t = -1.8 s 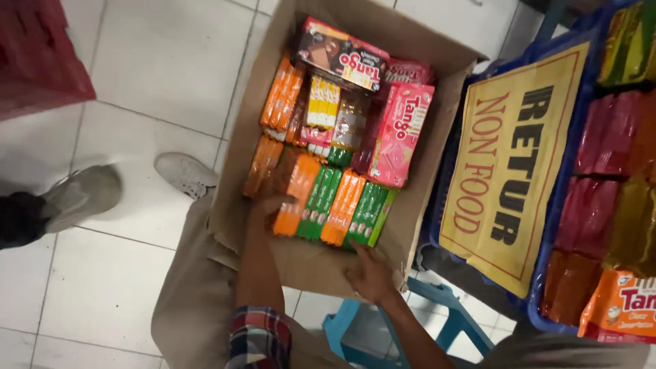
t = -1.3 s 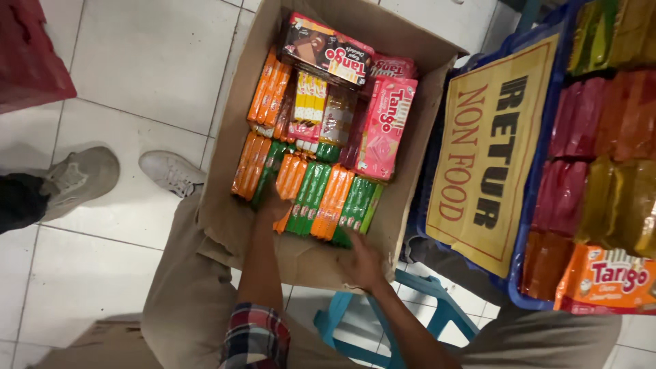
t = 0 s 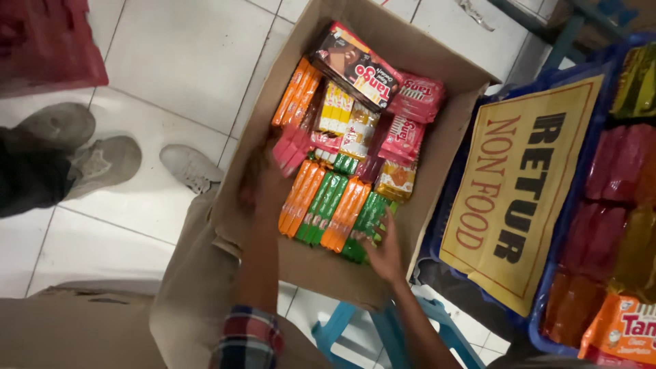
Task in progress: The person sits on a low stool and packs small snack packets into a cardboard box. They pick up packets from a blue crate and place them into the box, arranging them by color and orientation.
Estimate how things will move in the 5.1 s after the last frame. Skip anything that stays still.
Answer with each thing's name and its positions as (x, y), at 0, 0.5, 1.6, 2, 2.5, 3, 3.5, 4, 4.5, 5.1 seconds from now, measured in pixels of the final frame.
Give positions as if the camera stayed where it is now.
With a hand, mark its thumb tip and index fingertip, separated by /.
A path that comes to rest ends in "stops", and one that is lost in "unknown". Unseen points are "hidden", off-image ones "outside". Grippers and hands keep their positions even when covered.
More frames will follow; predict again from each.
pink Tango wafer bundle: (289, 154) (282, 177) stops
dark brown Tango wafer bundle: (356, 68) (356, 68) (353, 88) (324, 189) (318, 186) (312, 199) stops
single yellow-white wafer packet: (360, 131) (360, 131) (360, 131) (360, 131) (360, 131) (366, 119) (366, 123) (363, 143) (291, 134) (274, 158)
left hand: (298, 174)/(271, 147) (294, 199)/(270, 180) (289, 164)/(277, 143) (337, 202)/(307, 153) (328, 205)/(304, 159) (331, 202)/(313, 165) (336, 203)/(322, 163) (347, 180)/(328, 154) (288, 170)/(276, 145) (263, 181)/(260, 165)
right hand: (359, 240)/(389, 210) (362, 246)/(382, 217) (346, 110)/(378, 70) (315, 217)/(344, 182) (375, 192)/(392, 175) (349, 142)/(355, 120) (338, 156)/(345, 133) (343, 175)/(350, 158) (307, 259)/(318, 216) (343, 250)/(349, 224)

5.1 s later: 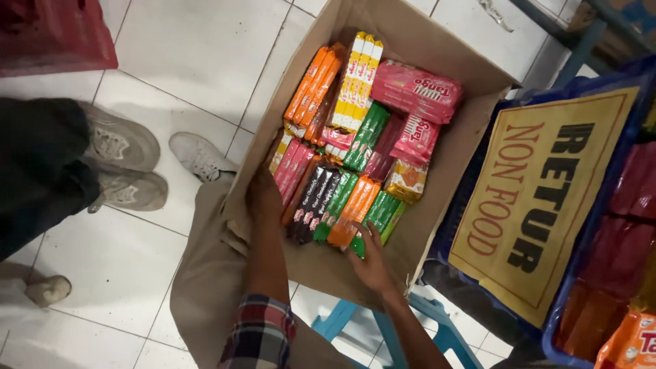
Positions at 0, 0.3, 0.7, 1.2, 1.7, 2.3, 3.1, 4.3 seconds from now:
single yellow-white wafer packet: (280, 154) (266, 164) stops
pink Tango wafer bundle: (416, 139) (416, 139) (415, 132) (419, 144) (358, 207) (344, 194) (338, 209) (338, 209)
pink Tango wafer bundle: (416, 92) (416, 92) (416, 92) (416, 92) (416, 92) (416, 92) (412, 97) (286, 171)
left hand: (267, 176)/(265, 160) (289, 188)/(281, 177) (332, 221)/(329, 198) (336, 198)/(329, 177) (384, 217)/(342, 171) (357, 220)/(343, 186) (358, 199)/(341, 165) (301, 182)/(268, 139)
right hand: (345, 251)/(353, 225) (369, 216)/(387, 194) (388, 141)/(418, 127) (394, 160)/(416, 149) (340, 260)/(373, 223) (384, 193)/(402, 181) (392, 123)/(406, 81) (361, 247)/(385, 220)

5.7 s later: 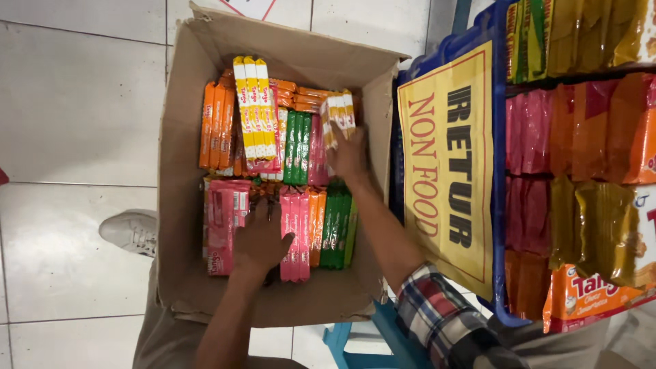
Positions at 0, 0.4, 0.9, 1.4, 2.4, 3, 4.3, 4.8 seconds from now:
pink Tango wafer bundle: (295, 235) (295, 235) (295, 235) (295, 217) (327, 196) (326, 133) (330, 145) (330, 150)
gold-white Tango wafer bundle: (339, 123) (347, 138) (351, 144) (352, 152) stops
left hand: (292, 241)/(278, 210) (294, 241)/(278, 210) (294, 241)/(278, 210) (320, 236)/(287, 206) (353, 232)/(312, 180) (296, 226)/(280, 194) (293, 240)/(260, 202) (288, 233)/(255, 196)
right hand: (328, 153)/(333, 122) (332, 161)/(329, 145) (333, 169)/(337, 150) (329, 237)/(338, 213) (314, 234)/(342, 182) (313, 160)/(336, 132) (309, 181)/(315, 150) (328, 259)/(335, 227)

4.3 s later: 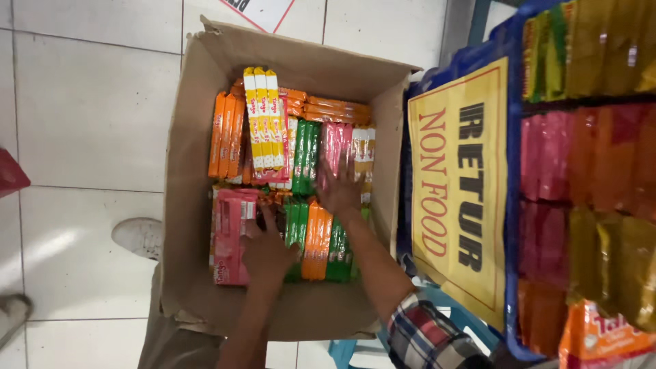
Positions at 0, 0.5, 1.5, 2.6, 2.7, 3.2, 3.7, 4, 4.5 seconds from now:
dark brown Tango wafer bundle: (274, 215) (278, 219) (321, 134) (310, 151) (309, 150) (308, 156) stops
pink Tango wafer bundle: (235, 235) (235, 235) (235, 235) (235, 235) (235, 235) (235, 235) (235, 235) (239, 221) (238, 230)
yellow-white Tango wafer bundle: (264, 118) (264, 118) (264, 118) (264, 118) (264, 118) (264, 119) (291, 139) (362, 171) (364, 183)
left hand: (297, 251)/(265, 211) (292, 243)/(260, 206) (291, 237)/(265, 203) (294, 236)/(266, 205) (293, 236)/(267, 206) (285, 232)/(261, 204) (273, 228)/(250, 204) (264, 229)/(230, 204) (263, 232)/(218, 200)
right hand: (315, 191)/(322, 160) (332, 272)/(340, 238) (303, 165)/(342, 130) (291, 189)/(292, 169) (290, 191)/(293, 172) (265, 164)/(286, 131) (281, 156)/(306, 123) (340, 202)/(364, 172) (323, 259)/(331, 224)

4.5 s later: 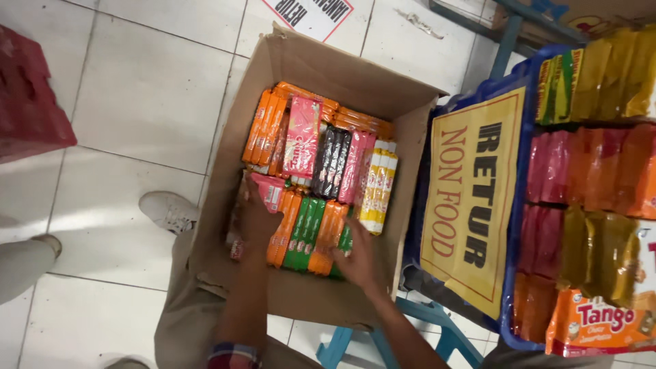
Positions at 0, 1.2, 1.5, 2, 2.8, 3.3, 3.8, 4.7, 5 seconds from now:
pink Tango wafer bundle: (261, 208) (305, 183) (305, 183) (305, 183) (305, 183) (305, 183) (305, 183) (294, 189) (257, 104)
pink Tango wafer bundle: (302, 137) (300, 126) (304, 125) (310, 131) (313, 148) stops
orange wafer packet bundle: (264, 128) (264, 128) (264, 128) (264, 128) (270, 114) (291, 131) (288, 140) stops
left hand: (281, 216)/(247, 180) (280, 197)/(267, 175) (290, 196)/(274, 173) (301, 198)/(284, 173) (284, 173)/(268, 165) (277, 176)/(260, 151) (272, 175)/(263, 166) (223, 188)/(218, 177) (230, 204)/(229, 184)
right hand: (333, 249)/(345, 217) (278, 165)/(291, 142) (282, 142)/(303, 112) (283, 150)/(291, 125) (249, 144)/(249, 126) (275, 151)/(275, 134) (284, 180)/(295, 151) (297, 197)/(326, 162) (258, 120)/(271, 90)

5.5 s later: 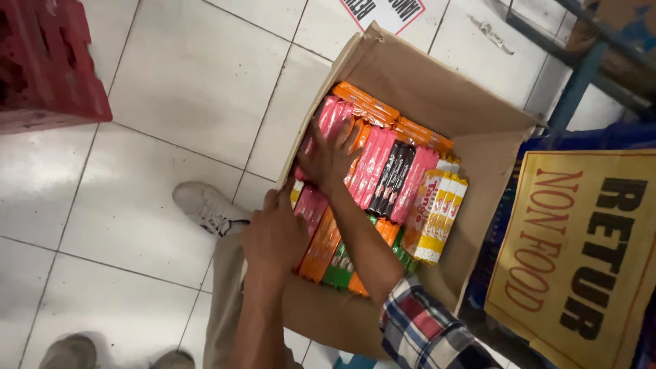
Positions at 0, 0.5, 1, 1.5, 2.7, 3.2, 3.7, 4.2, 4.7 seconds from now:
yellow-white Tango wafer bundle: (435, 216) (435, 216) (435, 207) (396, 113) (376, 108) stops
left hand: (301, 221)/(288, 194) (322, 216)/(298, 183) (358, 231)/(347, 202) (331, 205)/(302, 168) (330, 245)/(304, 231) (413, 368)/(406, 334) outside/(402, 354) outside/(407, 356) outside
right hand: (299, 151)/(313, 120) (304, 176)/(312, 139) (403, 232)/(444, 211) (394, 142)/(392, 105) (359, 292)/(363, 289) outside outside outside outside

